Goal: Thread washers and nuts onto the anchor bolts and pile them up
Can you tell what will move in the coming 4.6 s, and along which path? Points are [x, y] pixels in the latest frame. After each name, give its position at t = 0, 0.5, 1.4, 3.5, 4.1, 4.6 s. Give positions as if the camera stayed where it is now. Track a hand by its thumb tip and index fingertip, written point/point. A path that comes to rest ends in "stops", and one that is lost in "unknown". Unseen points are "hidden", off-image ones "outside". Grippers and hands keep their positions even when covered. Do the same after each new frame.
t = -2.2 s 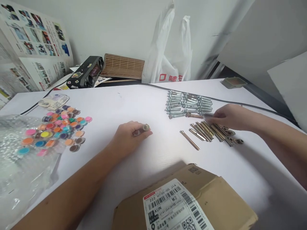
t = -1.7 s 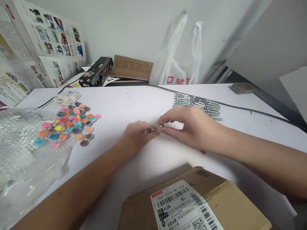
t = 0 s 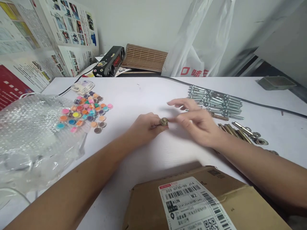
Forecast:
brass anchor bolt: [161, 123] [161, 122] [247, 114] hidden hidden [241, 119]
brass anchor bolt: [210, 141] [210, 141] [210, 141] [163, 121] [165, 120] [161, 121]
brass anchor sleeve: hidden hidden hidden hidden [172, 108] [165, 117]
left hand: [167, 126]/[165, 130] [168, 126]/[166, 131] [168, 122]/[168, 122] [163, 126]/[163, 125] [164, 127]/[165, 126] [163, 125]/[163, 124]
right hand: [182, 119]/[178, 126] [173, 125]/[168, 120] [242, 119]/[245, 121] [202, 130]/[203, 129] [179, 111]/[174, 107] [244, 101]/[241, 98]

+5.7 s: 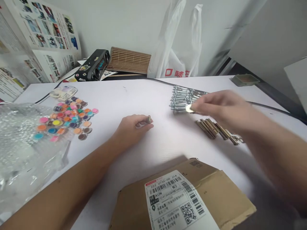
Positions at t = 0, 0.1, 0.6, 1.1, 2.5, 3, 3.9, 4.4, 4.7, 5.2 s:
flat metal washer: [189, 109] [156, 115] [149, 120] [151, 116] [239, 121] hidden hidden hidden hidden hidden
small metal washer: hidden hidden hidden hidden hidden [235, 125] [154, 116] [146, 117] [147, 119] [144, 118]
right hand: [179, 108]/[180, 113] [162, 113]/[165, 119] [151, 120]/[154, 125] [152, 117]/[153, 122] [245, 120]/[239, 125] [240, 130]/[235, 130] [159, 119]/[159, 121] [145, 115]/[145, 117] [219, 119]/[217, 120] [245, 131]/[240, 126]

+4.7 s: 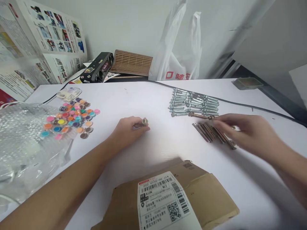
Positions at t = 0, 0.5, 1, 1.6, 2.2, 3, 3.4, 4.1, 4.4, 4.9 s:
brass anchor bolt: [141, 124] [139, 123] [143, 123] [143, 125] [143, 124] [145, 123] [145, 122] [148, 120] [157, 122] [179, 116]
brass anchor sleeve: [140, 125] [138, 124] [142, 125] [142, 126] [142, 125] hidden hidden hidden [155, 124] [173, 120]
brass hex nut: hidden [241, 129] [207, 121] [142, 120] [143, 119] [147, 119] [147, 119] [150, 117] [160, 113] [171, 117]
left hand: [148, 128]/[146, 128] [146, 127]/[146, 125] [147, 126]/[148, 127] [145, 127]/[148, 128] [146, 126]/[146, 131] [146, 127]/[148, 129] [145, 127]/[148, 128] [145, 125]/[145, 130] [154, 135]/[151, 119] [148, 127]/[147, 124]
right hand: [215, 124]/[214, 125] [244, 136]/[239, 131] [211, 127]/[207, 124] [144, 122]/[140, 118] [147, 127]/[141, 117] [153, 120]/[153, 122] [158, 116]/[157, 124] [146, 123]/[151, 124] [159, 118]/[160, 118] [177, 119]/[180, 118]

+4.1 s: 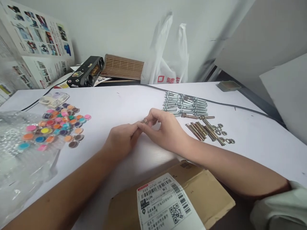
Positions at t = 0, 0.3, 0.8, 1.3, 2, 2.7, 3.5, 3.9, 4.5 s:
brass anchor bolt: [143, 123] [152, 124] [173, 118] [178, 119] stops
brass anchor sleeve: hidden [151, 126] [168, 122] [180, 119] stops
brass hex nut: [146, 120] [156, 115] [166, 118] [173, 121] stops
brass anchor bolt: [193, 132] [191, 131] [189, 130] [188, 129] [158, 139] [151, 132] [151, 133] [149, 135] [147, 135]
brass anchor sleeve: [208, 124] [208, 124] [208, 124] [208, 124] [208, 124] [208, 124] [207, 125] [192, 122] [157, 117]
brass anchor bolt: hidden hidden hidden hidden hidden hidden hidden [189, 141] [175, 156]
left hand: [141, 129]/[141, 133] [151, 137]/[147, 122] [144, 130]/[143, 127] [147, 136]/[146, 135] [149, 141]/[153, 139] [152, 139]/[151, 136] [153, 138]/[151, 137] [152, 140]/[151, 140] [152, 139]/[153, 139]
right hand: [142, 126]/[147, 127] [155, 120]/[156, 120] [172, 121]/[175, 119] [190, 133]/[195, 137] [197, 133]/[182, 125] [221, 133]/[224, 135] [208, 125]/[212, 129] unknown

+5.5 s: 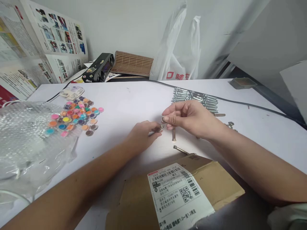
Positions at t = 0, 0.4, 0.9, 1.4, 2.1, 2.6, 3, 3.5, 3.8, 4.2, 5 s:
brass anchor bolt: [158, 129] [155, 130] [150, 123] [144, 115] [143, 115] [143, 115] [142, 116] [142, 116] [143, 115] stops
brass anchor sleeve: [159, 128] [155, 130] [149, 123] [143, 116] [142, 116] [142, 115] [141, 118] [140, 118] [142, 117] hidden hidden
small metal washer: [164, 119] [158, 126] [158, 125] [148, 113] [146, 112] [146, 112] hidden hidden hidden hidden hidden
brass hex nut: hidden hidden hidden hidden [229, 120] [189, 104] [144, 111] stops
right hand: [165, 122]/[164, 119] [158, 127]/[158, 127] [156, 123]/[158, 129] unknown

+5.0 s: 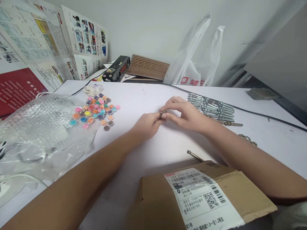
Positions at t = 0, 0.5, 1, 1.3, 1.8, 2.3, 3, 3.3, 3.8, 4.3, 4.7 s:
brass anchor bolt: [160, 116] [161, 117] [161, 117] [160, 116] [162, 117] [162, 118] [160, 116] [161, 118] [162, 118] [163, 119] [167, 121]
brass hex nut: [162, 113] [163, 113] [163, 115] [163, 113] [164, 114] [164, 118] [162, 114] [162, 117] [163, 118] [165, 118] [175, 119]
right hand: [165, 117]/[160, 113] [163, 118]/[165, 114] [168, 117]/[158, 115] [164, 115]/[166, 115] [163, 124]/[164, 108] [166, 114]/[165, 118] [165, 118]/[160, 106] [168, 117]/[159, 116] [170, 118]/[161, 119] [168, 120]/[166, 118] [180, 122]/[179, 123]

